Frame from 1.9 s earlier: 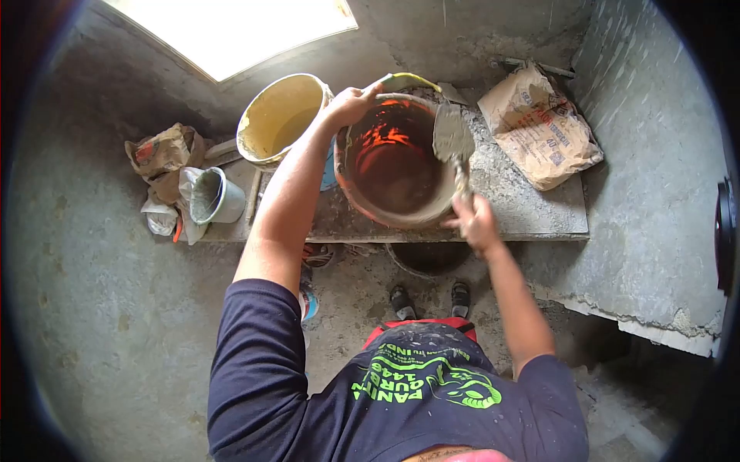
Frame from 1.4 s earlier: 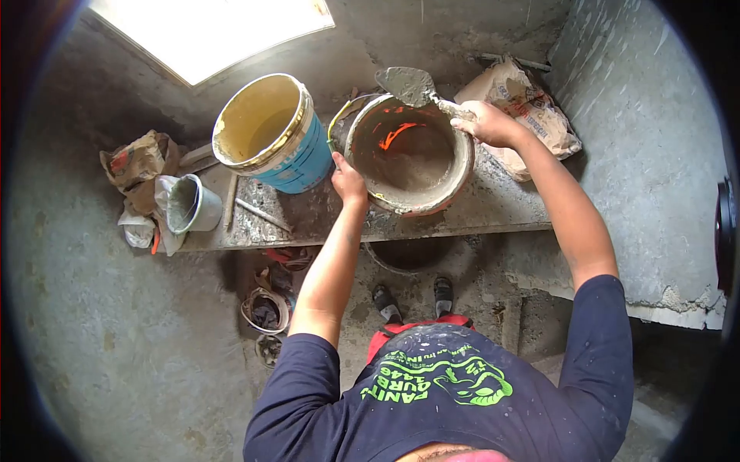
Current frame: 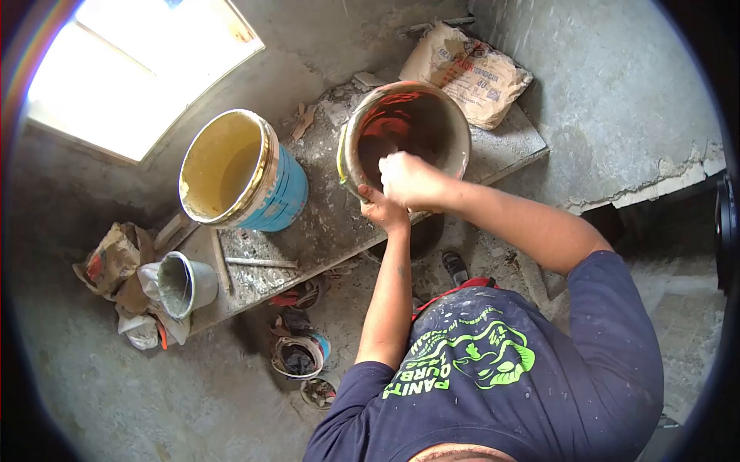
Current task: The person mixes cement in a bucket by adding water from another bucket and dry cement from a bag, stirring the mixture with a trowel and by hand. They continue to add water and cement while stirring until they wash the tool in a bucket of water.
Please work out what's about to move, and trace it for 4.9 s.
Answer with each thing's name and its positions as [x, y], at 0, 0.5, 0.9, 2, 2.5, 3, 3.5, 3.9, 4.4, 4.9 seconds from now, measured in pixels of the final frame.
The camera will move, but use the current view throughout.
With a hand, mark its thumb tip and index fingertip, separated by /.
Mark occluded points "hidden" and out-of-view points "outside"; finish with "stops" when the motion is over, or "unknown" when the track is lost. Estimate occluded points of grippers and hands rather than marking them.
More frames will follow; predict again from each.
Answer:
orange cement-coated bucket: [406, 146] [400, 142] [401, 146] [378, 291] [378, 343] [381, 273] [378, 242] [392, 226] [389, 227] [393, 235]
trowel: [392, 152] [383, 172] [437, 153] [413, 246] [434, 290] [500, 272] [511, 268] [492, 263] [405, 221] [398, 228]
left hand: [357, 189]/[377, 188] [349, 190]/[376, 194] [349, 190]/[375, 191] [325, 325]/[345, 324] [352, 372]/[366, 366] [370, 284]/[364, 284] [383, 229]/[370, 222] [397, 230]/[398, 217] [385, 230]/[379, 220] [382, 231]/[378, 220]
right hand: [388, 186]/[392, 182] [387, 171]/[396, 180] [449, 164]/[452, 161] [461, 244]/[439, 229] [457, 299]/[464, 301] [500, 279]/[505, 284] [522, 284]/[524, 287] [505, 278]/[505, 271] [424, 232]/[414, 220] [417, 236]/[402, 225]

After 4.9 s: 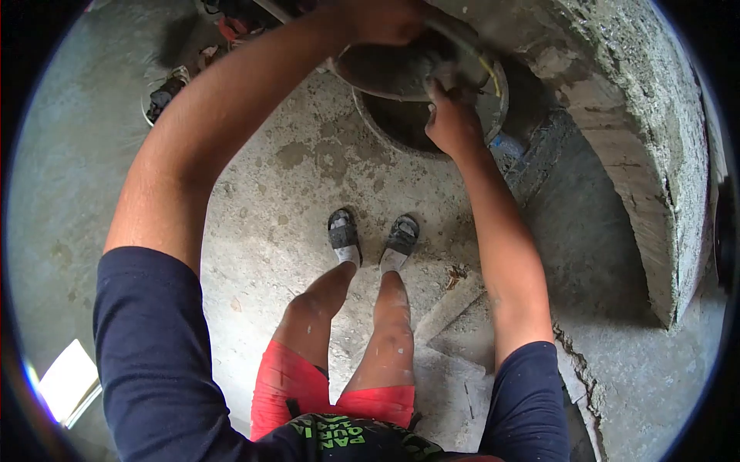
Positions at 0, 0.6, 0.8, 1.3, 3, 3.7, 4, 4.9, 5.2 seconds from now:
orange cement-coated bucket: [410, 60] [424, 47] [425, 50] [420, 42] [341, 101] hidden hidden hidden hidden
trowel: [430, 72] [448, 71] [466, 57] [454, 129] [479, 310] hidden hidden hidden hidden
left hand: [405, 31]/[422, 19] [424, 22]/outside [425, 30]/[457, 12] [402, 35]/[430, 19] [258, 89]/[264, 112] unknown
right hand: [436, 115]/[440, 76] [453, 131]/[458, 99] [460, 92]/[467, 61] [450, 178]/[459, 156] [469, 316]/[462, 323] [570, 380]/[558, 382] unknown

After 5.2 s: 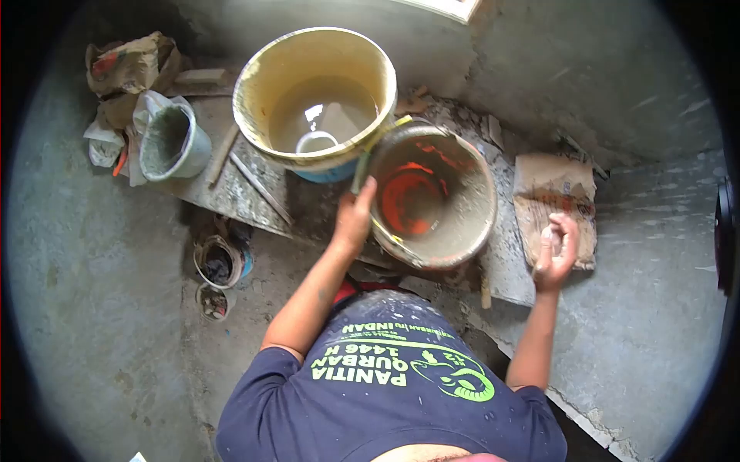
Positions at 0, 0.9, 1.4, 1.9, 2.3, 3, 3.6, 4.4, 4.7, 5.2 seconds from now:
orange cement-coated bucket: [428, 198] [422, 211] [432, 191] [442, 195] [439, 199] [419, 236] [330, 304] [439, 258] [447, 256] [451, 250]
trowel: [483, 283] [483, 283] [483, 283] [483, 283] [483, 283] [483, 283] [483, 283] [503, 266] [478, 252] [472, 273]
clear plastic cup: [316, 144] [325, 149] [482, 95] [508, 174] [507, 149] [514, 179] [301, 109] stops
left hand: [371, 182]/[376, 179] [386, 189]/[390, 194] [396, 167]/[397, 179] [431, 156]/[418, 173] [425, 159]/[417, 172] [366, 218]/[357, 243] [279, 315]/[283, 339] [429, 221]/[420, 229] [448, 217]/[431, 222] [464, 209]/[444, 207]
right hand: [546, 234]/[550, 220] [318, 130]/[302, 138] [504, 95]/[476, 67] [516, 183]/[506, 160] [506, 182]/[491, 162] [537, 204]/[539, 177] [496, 251]/[508, 245] [507, 297]/[513, 277] [484, 284]/[484, 269] [481, 291]/[481, 281]

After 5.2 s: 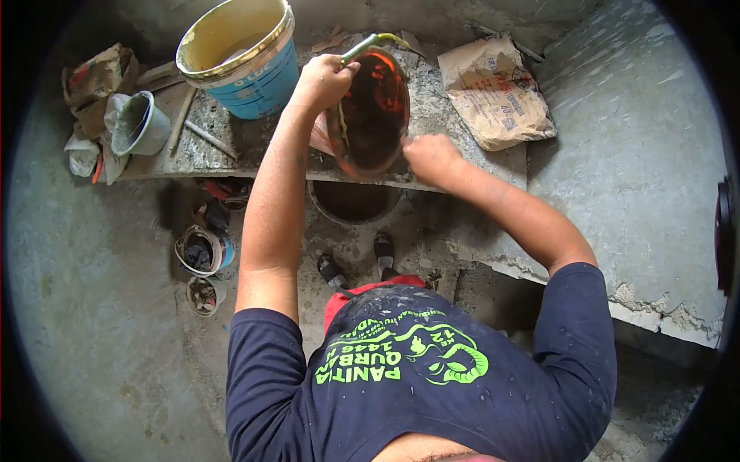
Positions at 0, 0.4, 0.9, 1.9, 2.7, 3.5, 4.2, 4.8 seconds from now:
orange cement-coated bucket: [365, 112] [363, 114] [368, 114] [319, 153] [299, 233] [364, 204] [280, 264] [311, 128]
trowel: [400, 136] [403, 101] [352, 139] [342, 172] [381, 212] [407, 243] [422, 257] [382, 236]
left hand: [358, 65]/[345, 76] [355, 71]/[340, 80] [361, 71]/[347, 82] [264, 159]/[267, 175] [303, 243]/[297, 232] [363, 231]/[366, 226] [259, 287]/[273, 292] [227, 168]/[254, 173]
right hand: [420, 157]/[418, 148] [420, 124]/[419, 118] [363, 159]/[364, 155] [381, 189]/[365, 185] [388, 235]/[387, 224] [408, 253]/[413, 246] [429, 278]/[431, 268] [404, 261]/[404, 248]

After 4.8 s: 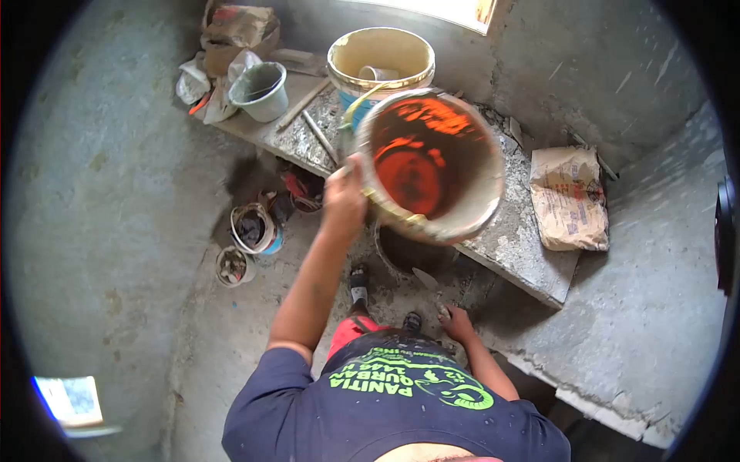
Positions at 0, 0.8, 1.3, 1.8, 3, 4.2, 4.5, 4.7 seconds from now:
orange cement-coated bucket: [428, 166] [453, 141] stops
trowel: [431, 288] [474, 160] [438, 48] [408, 52] [401, 74] stops
left hand: [355, 162]/[370, 178] [359, 136]/[369, 124] [362, 45]/[367, 45] [355, 99]/[360, 107] [390, 112]/[399, 110] [400, 102]/[408, 103] [403, 114]/[412, 110] [402, 116]/[409, 111]
right hand: [440, 317]/[444, 307] [482, 219]/[471, 206] [460, 90]/[464, 72] [431, 62]/[431, 55] [413, 74]/[416, 72] stops

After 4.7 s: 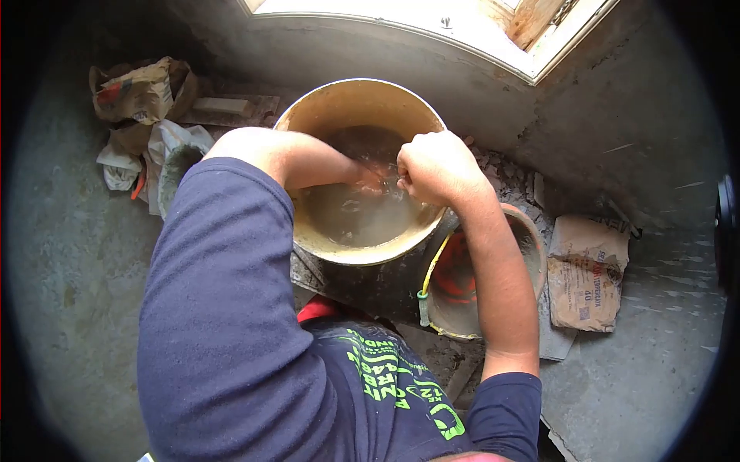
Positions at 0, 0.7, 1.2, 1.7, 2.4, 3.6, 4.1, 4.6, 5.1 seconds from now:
trowel: [394, 179] [399, 183] [364, 172] [374, 147] [349, 154] [345, 140] [321, 146] [335, 149] [348, 152]
left hand: [393, 195]/[401, 176] [399, 190]/[384, 172] [376, 186]/[391, 171] [389, 168]/[382, 158] [353, 136]/[347, 135] [348, 96]/[349, 91] [328, 87]/[328, 80] [353, 133]/[351, 126] [356, 121]/[350, 121]
right hand: [409, 180]/[417, 177] [402, 161]/[408, 163] [377, 128]/[389, 121] [372, 133]/[366, 121] [396, 180]/[403, 168] [376, 172]/[379, 152] [345, 152]/[357, 156] [366, 164]/[359, 145] [373, 162]/[362, 147]

